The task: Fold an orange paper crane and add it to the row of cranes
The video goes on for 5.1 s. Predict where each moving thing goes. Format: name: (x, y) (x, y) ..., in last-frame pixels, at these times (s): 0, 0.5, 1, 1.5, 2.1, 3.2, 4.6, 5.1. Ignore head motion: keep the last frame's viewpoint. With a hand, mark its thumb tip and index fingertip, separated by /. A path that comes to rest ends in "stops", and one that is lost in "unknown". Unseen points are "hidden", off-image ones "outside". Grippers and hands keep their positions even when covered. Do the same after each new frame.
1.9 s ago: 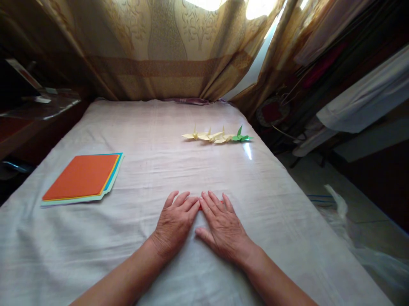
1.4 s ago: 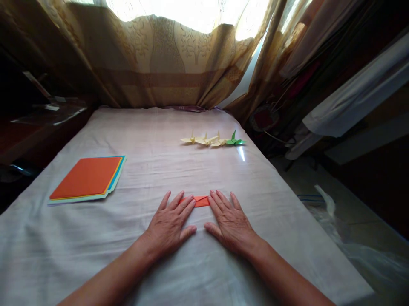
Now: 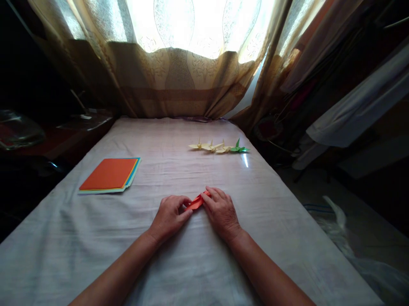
left hand: (190, 211)/(192, 205) (190, 215)/(195, 209) (195, 204)/(203, 200) (198, 202)/(200, 200) (196, 209)/(199, 204) (193, 206)/(192, 209) (194, 207)/(193, 208) (195, 205)/(197, 206)
right hand: (205, 202)/(200, 194) (208, 204)/(201, 193) (211, 202)/(206, 195) (207, 200)/(201, 196) (203, 206)/(199, 205) (203, 204)/(198, 201) (204, 206)/(204, 206) (204, 203)/(204, 205)

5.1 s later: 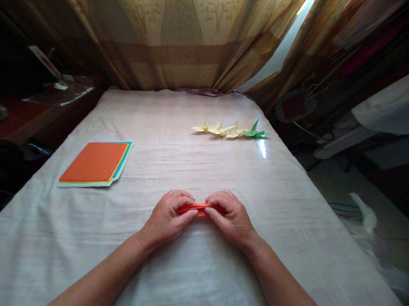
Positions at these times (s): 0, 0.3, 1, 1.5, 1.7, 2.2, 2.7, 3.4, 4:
folded orange paper crane: (201, 209) (201, 210) (197, 187) (198, 193) (196, 193) (198, 197) (198, 203) (204, 198) (206, 204)
left hand: (196, 210)/(199, 210) (196, 209)/(199, 210) (196, 192)/(195, 193) (203, 202)/(200, 199) (203, 202)/(202, 199) (202, 205)/(200, 196) (203, 204)/(202, 203) (193, 206)/(200, 196) (206, 186)/(211, 173)
right hand: (208, 207)/(207, 210) (207, 206)/(207, 210) (201, 206)/(197, 199) (204, 203)/(198, 203) (205, 203)/(200, 201) (205, 203)/(200, 200) (203, 204)/(200, 206) (210, 194)/(210, 197) (212, 214)/(208, 211)

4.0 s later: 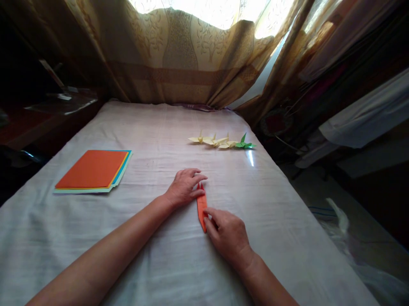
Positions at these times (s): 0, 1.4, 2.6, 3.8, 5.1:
left hand: (202, 192)/(206, 180) (204, 202)/(199, 175) (190, 199)/(203, 196) (196, 216)/(201, 209) (198, 203)/(198, 206)
right hand: (208, 217)/(205, 215) (210, 261)/(198, 229) (203, 228)/(195, 209) (208, 216)/(201, 210) (208, 201)/(207, 206)

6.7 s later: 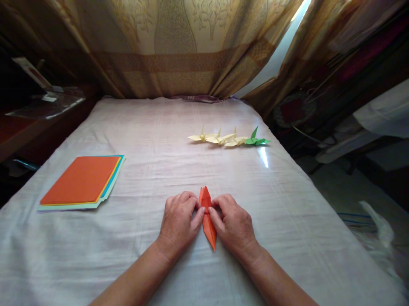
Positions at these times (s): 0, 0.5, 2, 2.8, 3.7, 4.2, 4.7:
left hand: (201, 209)/(201, 213) (200, 210)/(200, 213) (203, 216)/(205, 202) (206, 210)/(204, 202) (200, 211)/(201, 198) (201, 229)/(204, 205) (195, 230)/(207, 214)
right hand: (214, 208)/(212, 208) (213, 207)/(207, 193) (212, 207)/(204, 198) (211, 224)/(207, 212) (209, 225)/(202, 209) (207, 231)/(202, 208) (210, 232)/(203, 214)

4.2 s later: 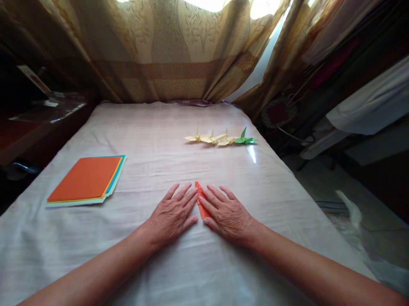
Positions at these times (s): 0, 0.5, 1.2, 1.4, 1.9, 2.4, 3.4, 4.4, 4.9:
folded orange paper crane: (202, 204) (201, 201) (202, 200) (200, 197) (192, 198) (190, 204) (194, 208) (194, 205) (196, 204)
left hand: (198, 216)/(200, 197) (193, 218)/(203, 204) (196, 218)/(201, 202) (194, 217)/(200, 202) (187, 211)/(192, 203) (189, 211)/(192, 204) (191, 219)/(194, 218) (193, 211)/(190, 213) (192, 210)/(194, 208)
right hand: (204, 218)/(199, 199) (206, 219)/(199, 204) (208, 210)/(205, 203) (205, 209)/(202, 202) (202, 208)/(196, 202) (199, 227)/(192, 212) (201, 215)/(197, 215) (200, 207)/(199, 208) (203, 208)/(201, 212)

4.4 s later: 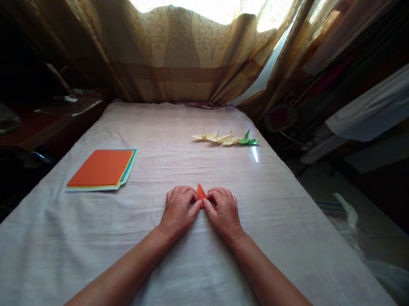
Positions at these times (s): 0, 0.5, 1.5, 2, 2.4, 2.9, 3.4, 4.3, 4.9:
left hand: (199, 201)/(197, 203) (199, 201)/(200, 199) (199, 202)/(204, 191) (201, 202)/(205, 193) (202, 203)/(205, 193) (203, 207)/(206, 201) (201, 216)/(206, 204) (196, 228)/(204, 211) (199, 222)/(204, 210)
right hand: (206, 199)/(205, 200) (208, 199)/(207, 202) (208, 200)/(208, 204) (209, 198)/(207, 201) (209, 198)/(207, 201) (209, 199)/(207, 202) (214, 210)/(207, 205) (210, 221)/(204, 208) (210, 218)/(205, 201)

